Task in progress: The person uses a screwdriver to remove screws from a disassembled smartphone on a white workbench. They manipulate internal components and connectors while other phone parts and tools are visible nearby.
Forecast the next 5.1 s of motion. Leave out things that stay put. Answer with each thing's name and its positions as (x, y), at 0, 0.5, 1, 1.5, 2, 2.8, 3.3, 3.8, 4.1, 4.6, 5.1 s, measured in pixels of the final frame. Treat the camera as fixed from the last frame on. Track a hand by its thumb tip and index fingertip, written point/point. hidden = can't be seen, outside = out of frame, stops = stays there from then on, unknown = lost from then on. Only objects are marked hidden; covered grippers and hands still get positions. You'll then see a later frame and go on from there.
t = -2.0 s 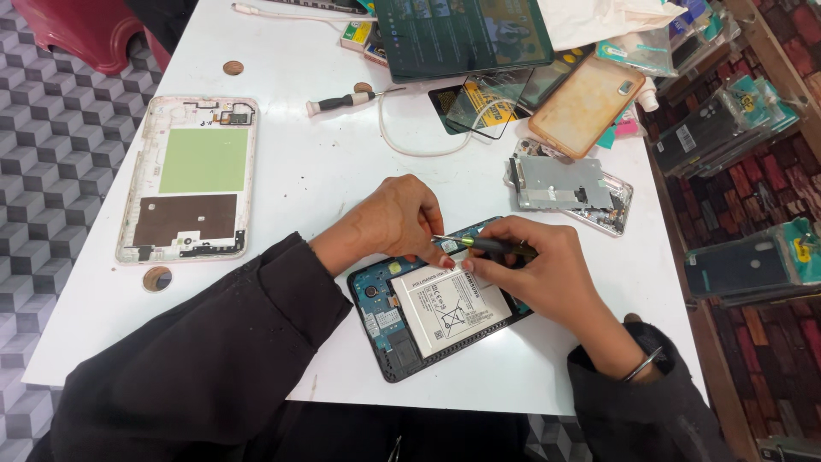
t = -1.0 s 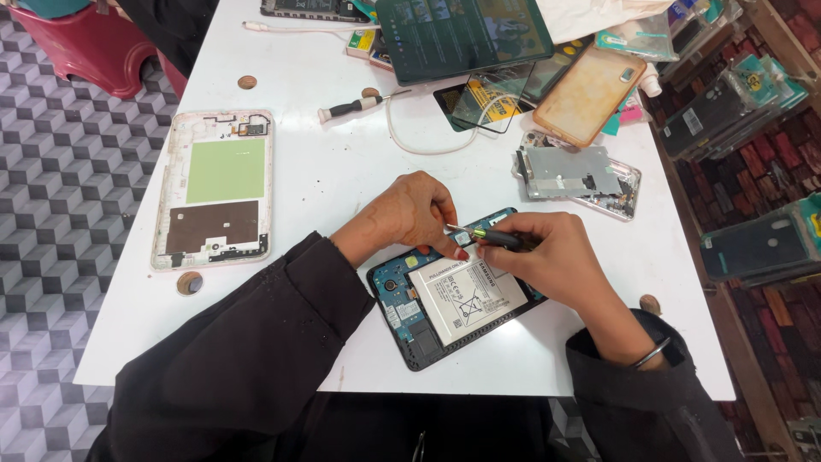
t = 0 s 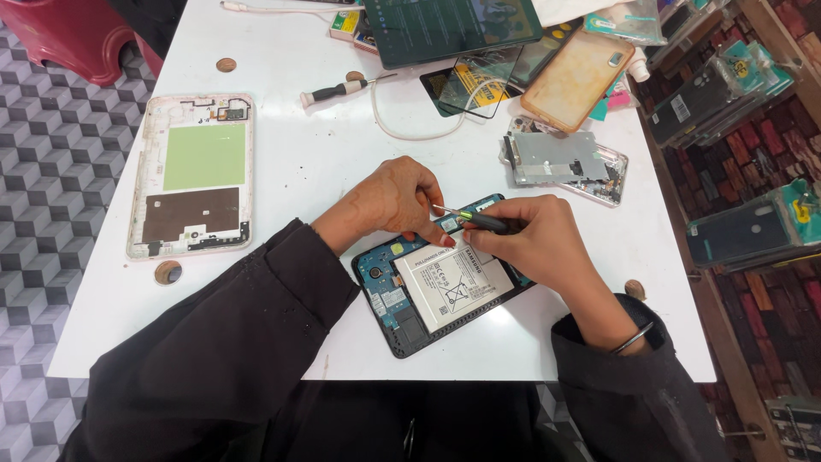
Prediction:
right hand: (471, 238)/(473, 226) (473, 236)/(473, 227) (473, 235)/(475, 225) (473, 236)/(474, 224) (472, 237)/(474, 225) (471, 237)/(478, 226) (472, 237)/(480, 229) (473, 235)/(480, 229) (472, 236)/(480, 229) (472, 236)/(480, 229) (469, 238)/(480, 205)

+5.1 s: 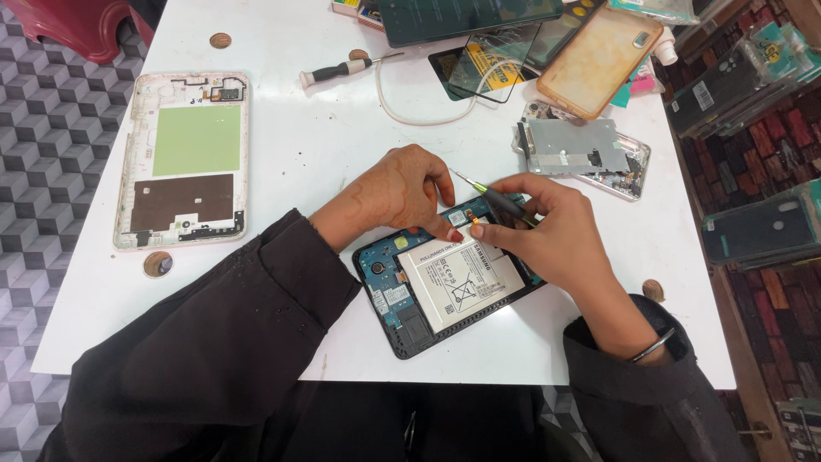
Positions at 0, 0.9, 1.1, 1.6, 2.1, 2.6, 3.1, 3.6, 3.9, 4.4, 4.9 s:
opened phone with exposed battery: (449, 273) (446, 273) (448, 274) (444, 258) (437, 253) stops
green and black screwdriver: (504, 204) (513, 194) (511, 191) (523, 189) (524, 200) (527, 215) (529, 225) (531, 221) (531, 221) (530, 214) (526, 211)
left hand: (451, 245)/(442, 208) (472, 254)/(463, 203) (491, 281)/(466, 208) (475, 269)/(482, 206) (481, 252)/(473, 207) (476, 239)/(475, 208) (475, 238)/(477, 207) (474, 235)/(477, 207) (473, 233)/(477, 207) (474, 233)/(475, 207) (372, 279)/(416, 191)
right hand: (476, 232)/(489, 197) (471, 226)/(499, 208) (473, 225)/(499, 207) (499, 193)/(503, 202) (511, 205)/(515, 196) (516, 225)/(514, 205) (511, 234)/(509, 207) (513, 229)/(513, 208) (515, 227)/(514, 207) (515, 225)/(514, 207) (509, 223)/(509, 205)

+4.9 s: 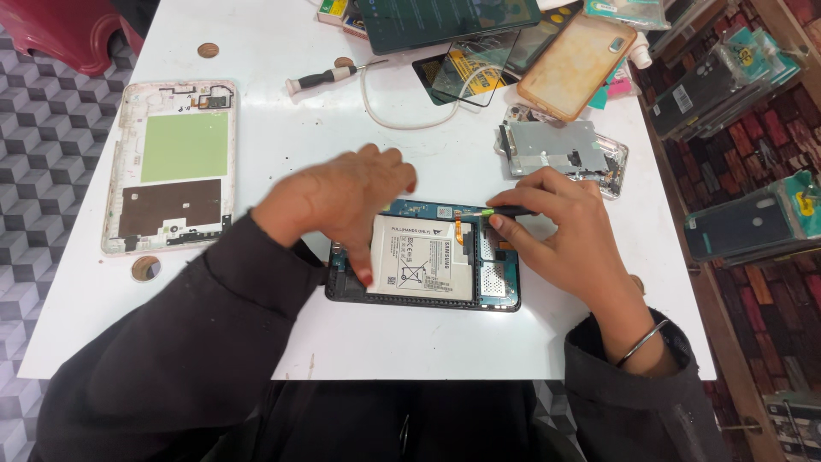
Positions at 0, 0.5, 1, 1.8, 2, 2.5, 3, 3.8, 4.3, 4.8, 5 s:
opened phone with exposed battery: (422, 254) (422, 254) (432, 252) (437, 251) (436, 251) (437, 250) (436, 249) (436, 250) (440, 250) stops
green and black screwdriver: (511, 210) (487, 239) (497, 239) (425, 256) (421, 256) (414, 252) (415, 254) (417, 283) (444, 222) (478, 197) (503, 175)
left hand: (362, 280)/(404, 193) (339, 235)/(350, 194) (350, 220)/(354, 194) (351, 219)/(354, 197) (352, 220)/(353, 198) (354, 221)/(354, 197) (354, 220)/(354, 197) (378, 244)/(373, 189) (383, 243)/(378, 200) (404, 262)/(432, 188) (430, 304)/(452, 166)
right hand: (494, 222)/(494, 204) (467, 260)/(458, 228) (482, 311)/(470, 239) (428, 262)/(380, 237) (424, 265)/(381, 237) (415, 256)/(382, 238) (419, 258)/(381, 238) (396, 330)/(386, 260) (441, 320)/(421, 216) (466, 198)/(472, 170) (489, 178)/(498, 154)

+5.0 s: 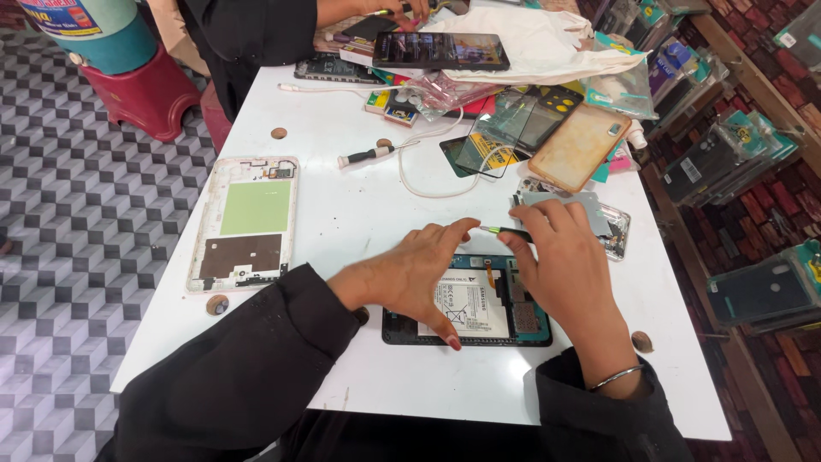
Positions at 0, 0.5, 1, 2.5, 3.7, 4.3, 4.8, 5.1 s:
opened phone with exposed battery: (466, 298) (463, 298) (455, 297) (448, 294) stops
green and black screwdriver: (517, 234) (522, 216) (538, 213) (540, 224) (564, 218) stops
left hand: (453, 349)/(473, 225) (453, 356)/(479, 207) (444, 351)/(478, 225) (478, 266)/(477, 265) (462, 254)/(481, 247) stops
right hand: (505, 236)/(512, 216) (516, 220)/(527, 209) (529, 208)/(542, 204) (531, 225)/(578, 198) (536, 226)/(627, 191) (539, 222)/(635, 198) stops

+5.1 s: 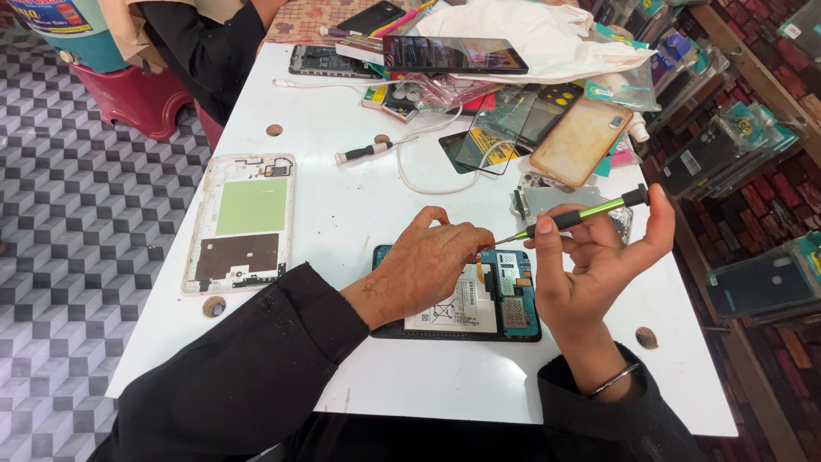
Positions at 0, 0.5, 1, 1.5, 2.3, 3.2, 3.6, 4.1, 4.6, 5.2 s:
green and black screwdriver: (576, 217) (593, 221) (552, 216) (559, 213) (551, 211) (566, 232) (579, 228) (567, 220) (549, 214) (554, 214)
left hand: (468, 253)/(488, 245) (462, 254)/(483, 248) (486, 363)/(507, 289) (487, 353)/(507, 290) (488, 350)/(508, 290) (486, 351)/(507, 288) (485, 350)/(506, 288) (484, 350)/(505, 288) (475, 354)/(497, 282) (475, 354)/(497, 283)
right hand: (548, 223)/(645, 197) (565, 219)/(656, 205) (536, 226)/(572, 181) (546, 221)/(584, 175) (535, 219)/(568, 180) (547, 246)/(596, 208) (568, 241)/(619, 199) (556, 237)/(603, 187) (521, 245)/(563, 182) (543, 231)/(575, 173)

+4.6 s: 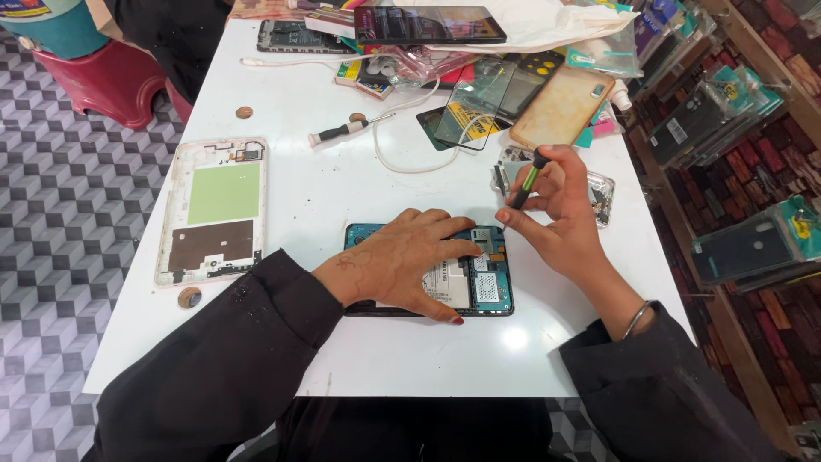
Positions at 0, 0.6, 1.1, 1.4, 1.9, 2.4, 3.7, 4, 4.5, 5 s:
green and black screwdriver: (526, 185) (530, 185) (535, 186) (535, 191) (537, 184) (539, 189) (538, 190) (543, 189) (540, 190) (523, 200)
left hand: (453, 328)/(476, 256) (454, 328)/(476, 257) (454, 328)/(476, 257) (455, 326)/(476, 256) (456, 328)/(475, 257) (456, 329)/(476, 255) (488, 308)/(488, 247) (489, 249)/(501, 218) (489, 239)/(487, 235) (345, 150)/(350, 155)
right hand: (499, 218)/(538, 150) (521, 203)/(550, 142) (532, 202)/(562, 143) (533, 203)/(570, 151) (529, 208)/(562, 147) (535, 206)/(567, 150) (535, 207)/(564, 153) (537, 205)/(579, 154) (529, 207)/(578, 158) (514, 223)/(546, 155)

